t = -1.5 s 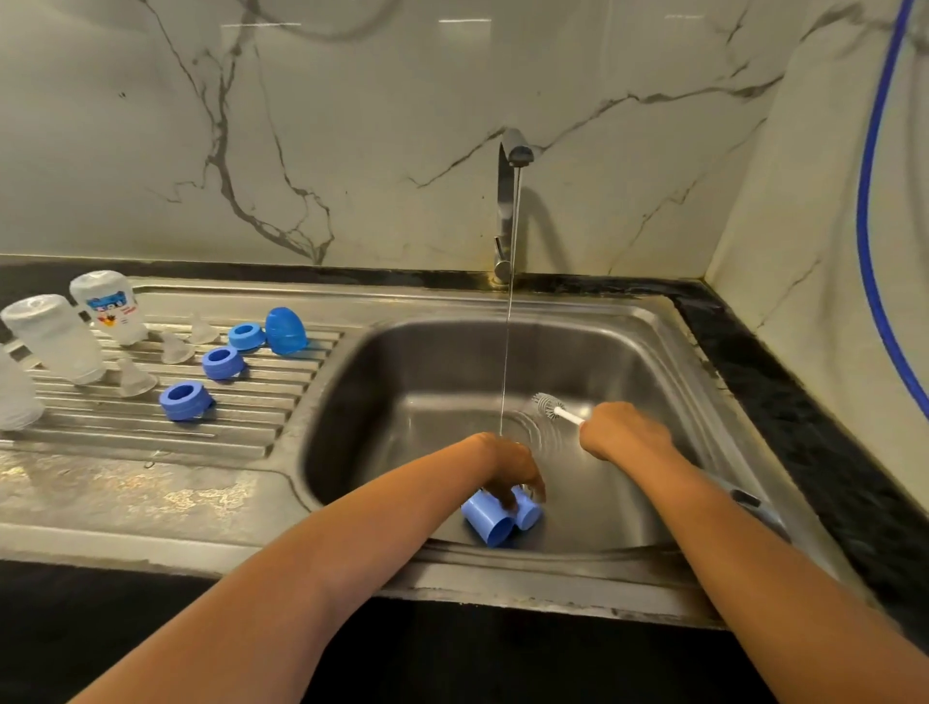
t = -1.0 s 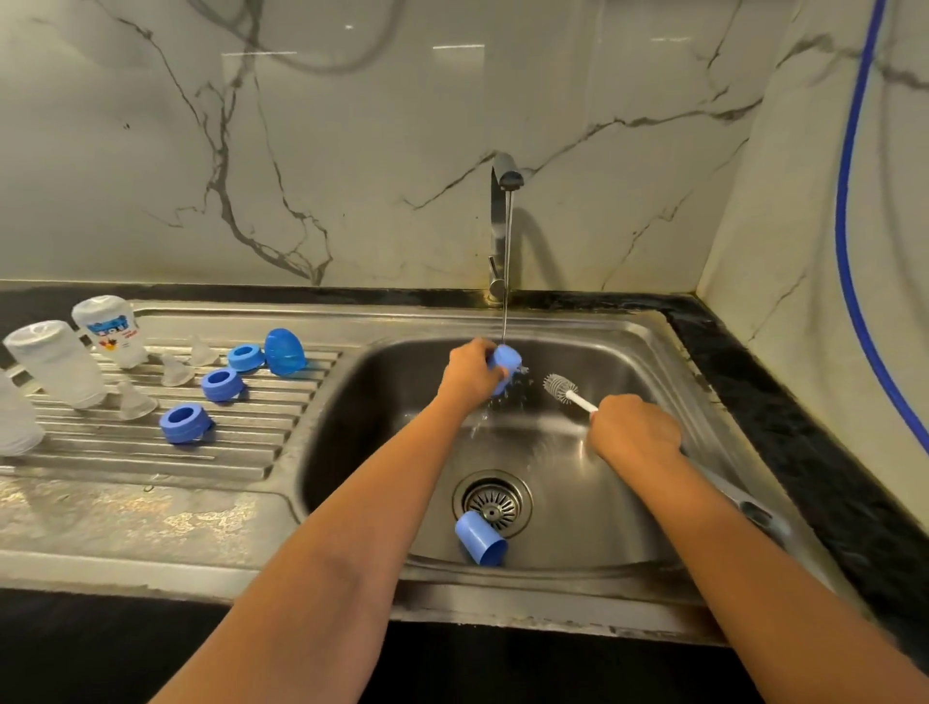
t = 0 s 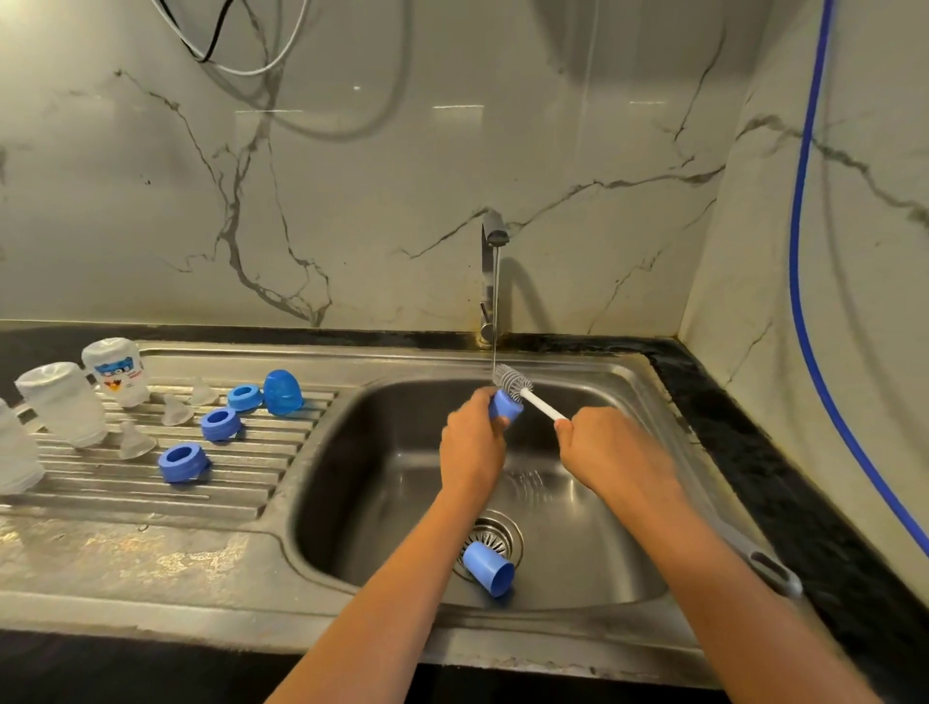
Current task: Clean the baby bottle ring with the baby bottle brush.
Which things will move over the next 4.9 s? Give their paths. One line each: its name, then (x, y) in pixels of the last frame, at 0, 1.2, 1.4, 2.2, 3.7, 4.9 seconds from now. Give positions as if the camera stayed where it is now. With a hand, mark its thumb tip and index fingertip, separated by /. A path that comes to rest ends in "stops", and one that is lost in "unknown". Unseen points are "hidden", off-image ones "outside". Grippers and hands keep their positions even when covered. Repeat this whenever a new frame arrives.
white and grey bottle brush: (544, 406) (528, 423) (533, 410) (515, 415) (506, 424) (511, 416)
blue bottle cap: (505, 406) (472, 413) (484, 415) (485, 415) (457, 411) (463, 408)
left hand: (500, 417)/(493, 392) (471, 418)/(462, 393) (479, 412)/(476, 399) (468, 411)/(481, 416) (451, 410)/(463, 408) (459, 387)/(477, 396)
right hand: (563, 411)/(574, 430) (551, 426)/(566, 453) (555, 419)/(567, 448) (535, 422)/(548, 463) (530, 428)/(548, 472) (533, 422)/(549, 463)

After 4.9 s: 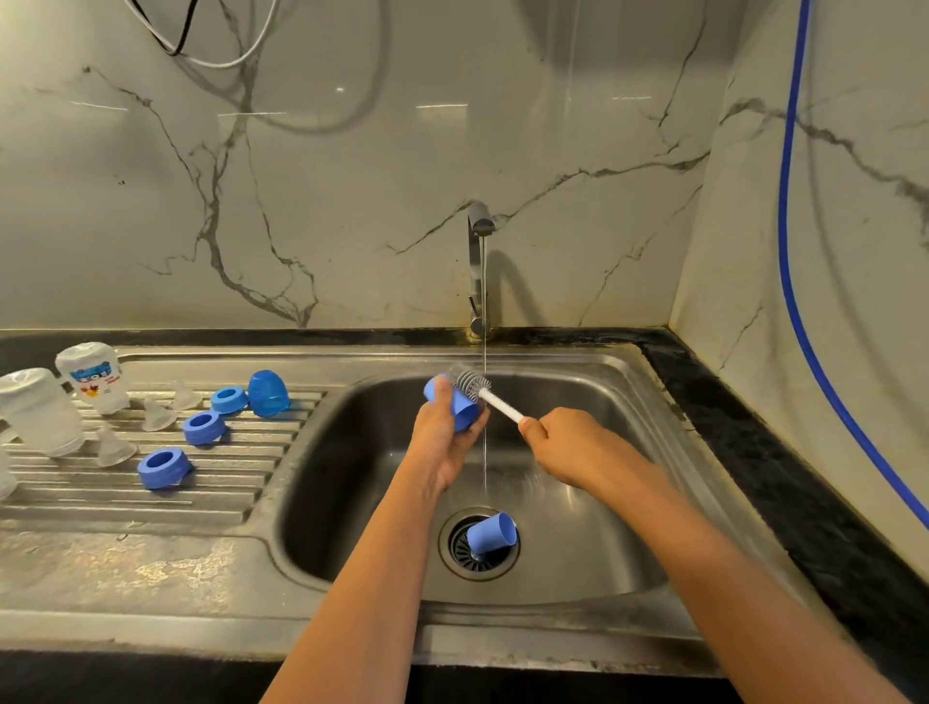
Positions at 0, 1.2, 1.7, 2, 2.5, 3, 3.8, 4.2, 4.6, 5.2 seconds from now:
white and grey bottle brush: (504, 408) (516, 397) (513, 401) (509, 402) (507, 410) (514, 401) (550, 411) (556, 414) (560, 411) (538, 425)
blue bottle cap: (454, 402) (472, 400) (465, 404) (456, 402) (455, 407) (464, 401) (473, 404) (491, 352) (473, 373) (483, 410)
left hand: (450, 381)/(468, 390) (467, 387)/(473, 390) (446, 384)/(467, 389) (447, 377)/(468, 381) (442, 390)/(457, 390) (454, 384)/(470, 392) (470, 396)/(464, 394) (490, 345)/(475, 346) (465, 366)/(478, 384) (482, 402)/(485, 416)
right hand: (526, 413)/(544, 455) (538, 405)/(552, 448) (534, 410)/(553, 453) (531, 409)/(552, 454) (531, 415)/(553, 457) (538, 412)/(557, 456) (569, 418)/(584, 445) (573, 420)/(586, 439) (580, 418)/(590, 433) (562, 424)/(584, 443)

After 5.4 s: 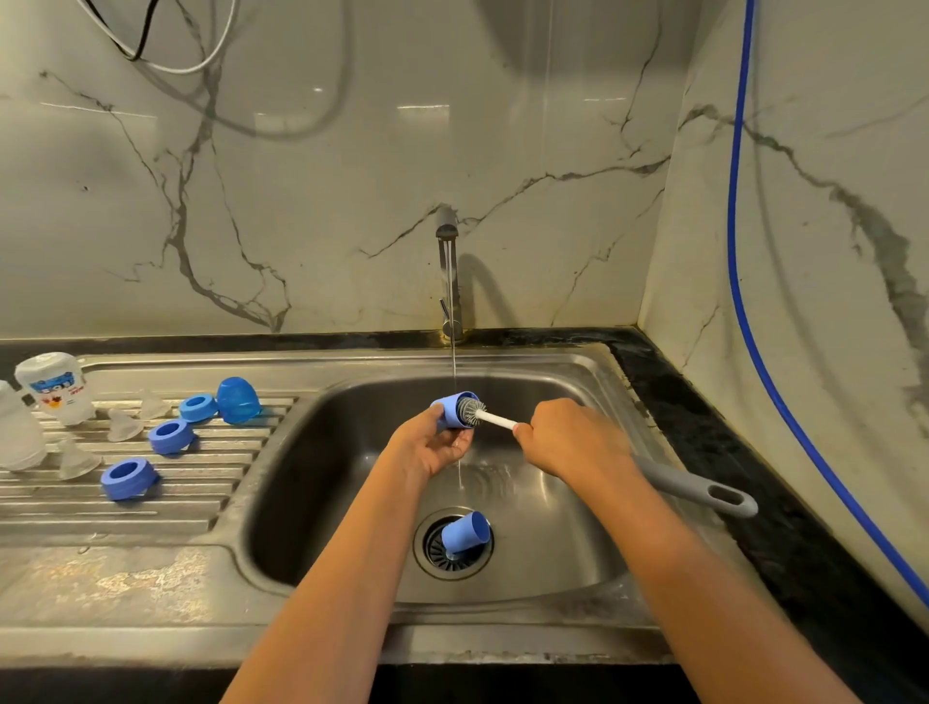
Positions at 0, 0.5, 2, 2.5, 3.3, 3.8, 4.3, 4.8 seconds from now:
white and grey bottle brush: (498, 421) (488, 437) (478, 448) (475, 450) (475, 458) (475, 456) (483, 455) (487, 441)
blue bottle cap: (456, 411) (434, 432) (422, 442) (427, 441) (440, 439) (440, 436) (442, 434) (441, 427)
left hand: (452, 407)/(456, 416) (434, 430)/(438, 437) (417, 429)/(423, 438) (417, 430)/(425, 437) (427, 428)/(440, 431) (427, 423)/(437, 426) stops
right hand: (522, 421)/(543, 442) (514, 431)/(537, 461) (507, 447)/(530, 484) (506, 448)/(527, 485) (504, 466)/(520, 498) (502, 460)/(520, 493) (510, 457)/(529, 492) (513, 446)/(532, 481)

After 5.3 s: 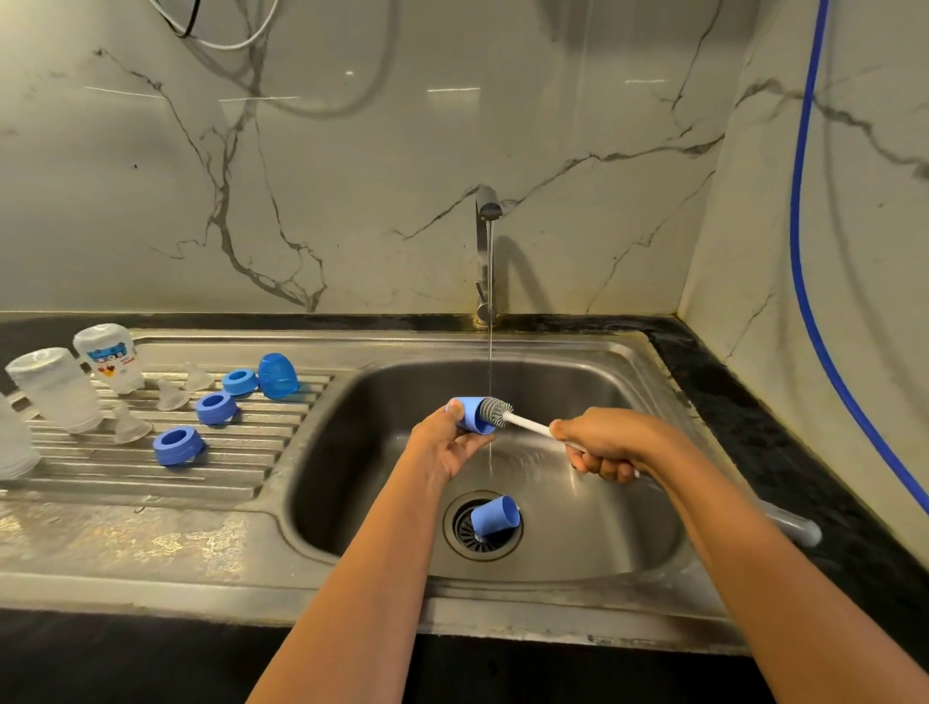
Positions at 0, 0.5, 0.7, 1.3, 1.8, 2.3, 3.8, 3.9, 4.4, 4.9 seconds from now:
white and grey bottle brush: (530, 425) (526, 427) (519, 439) (518, 444) (563, 466) (556, 468) (557, 475) stops
blue bottle cap: (473, 415) (469, 417) (481, 421) (478, 423) (475, 365) (493, 355) (491, 356) (492, 353) (487, 376) (485, 371)
left hand: (460, 406)/(468, 412) (460, 409)/(472, 415) (470, 412)/(478, 413) (468, 410)/(477, 412) (482, 359)/(471, 341) (491, 349)/(474, 349) (494, 357)/(485, 332) (485, 352)/(472, 338) (484, 370)/(494, 376) (481, 374)/(491, 382)
right hand: (558, 429)/(578, 464) (555, 430)/(576, 464) (547, 448)/(565, 482) (553, 457)/(565, 487) (599, 468)/(610, 500) (586, 462)/(601, 489) (591, 470)/(608, 498) (589, 470)/(607, 496) (592, 473)/(612, 502) (592, 475)/(613, 503)

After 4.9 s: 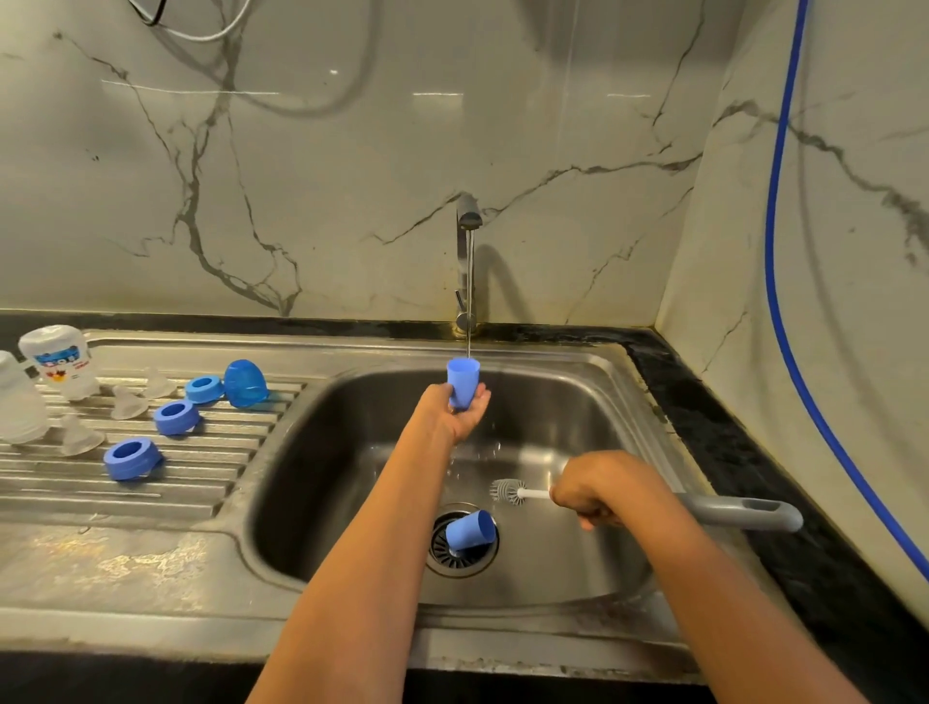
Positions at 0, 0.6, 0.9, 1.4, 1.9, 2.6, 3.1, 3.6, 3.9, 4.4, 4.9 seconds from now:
white and grey bottle brush: (536, 494) (525, 496) (510, 488) (404, 472) (411, 461) (517, 465) (521, 461) (542, 434) (538, 404) (521, 411) (526, 399)
blue bottle cap: (463, 382) (434, 341) (387, 393) (231, 383) (220, 394) (220, 407) stops
blue bottle cap: (470, 530) (470, 530) (470, 530) (470, 530) (470, 530) (470, 530) (478, 521) (471, 369) (461, 393) (461, 389) (469, 374)
left hand: (458, 385)/(469, 393) (446, 345)/(406, 317) (399, 399)/(374, 380) (245, 382)/(211, 371) (245, 389)/(196, 368) (447, 496)/(447, 466) (474, 533)/(469, 516) (465, 354)/(474, 371) (458, 369)/(463, 400) (477, 388)/(450, 383) (477, 389)/(465, 358)
right hand: (568, 491)/(589, 521) (563, 493)/(579, 522) (546, 491)/(560, 518) (430, 469)/(453, 504) (435, 459)/(458, 494) (545, 475)/(553, 503) (552, 471)/(559, 496) (565, 441)/(575, 443) (561, 406)/(576, 423) (541, 420)/(557, 452) (548, 407)/(562, 439)

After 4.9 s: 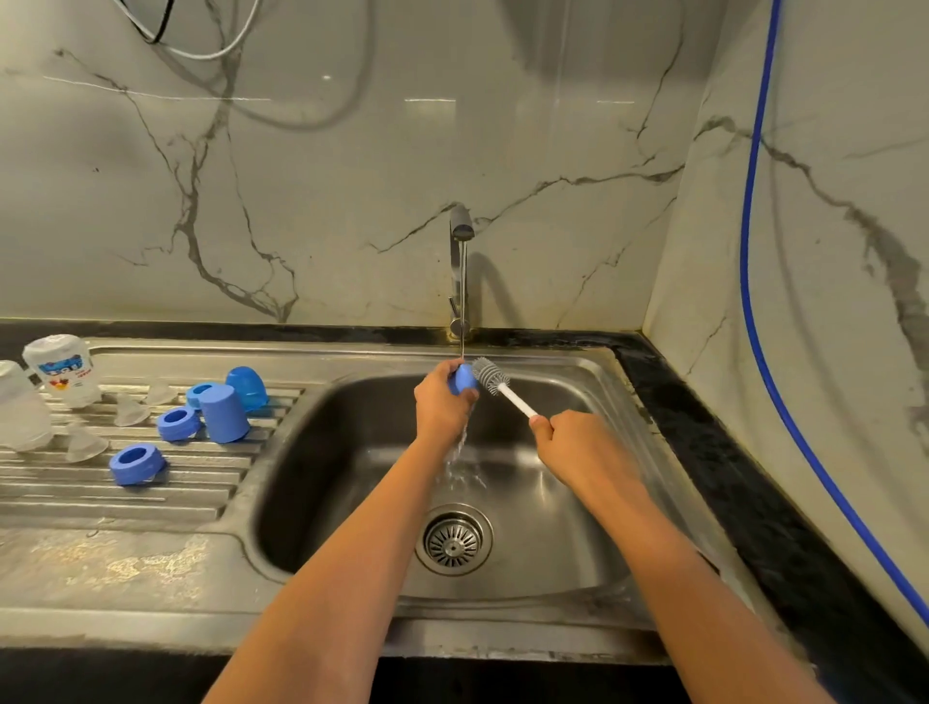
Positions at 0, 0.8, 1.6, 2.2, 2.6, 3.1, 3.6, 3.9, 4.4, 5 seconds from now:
white and grey bottle brush: (518, 402) (507, 403) (502, 435) (509, 420) (504, 423) (508, 415) (493, 411) (492, 418) (494, 416) (483, 424)
blue bottle cap: (463, 379) (457, 386) (438, 423) (453, 424) (443, 414) (451, 412) (443, 413) (433, 409) (443, 412) (423, 412)
left hand: (471, 393)/(459, 363) (462, 398)/(455, 372) (449, 433)/(435, 410) (457, 420)/(446, 399) (438, 405)/(438, 404) (445, 404)/(452, 408) (436, 402)/(449, 402) (426, 380)/(446, 394) (439, 400)/(449, 397) (415, 383)/(432, 395)
right hand: (539, 410)/(553, 440) (529, 415)/(546, 452) (525, 438)/(550, 475) (529, 428)/(551, 458) (525, 430)/(546, 459) (529, 423)/(551, 457) (513, 421)/(534, 456) (512, 426)/(536, 465) (513, 424)/(537, 466) (506, 430)/(531, 481)

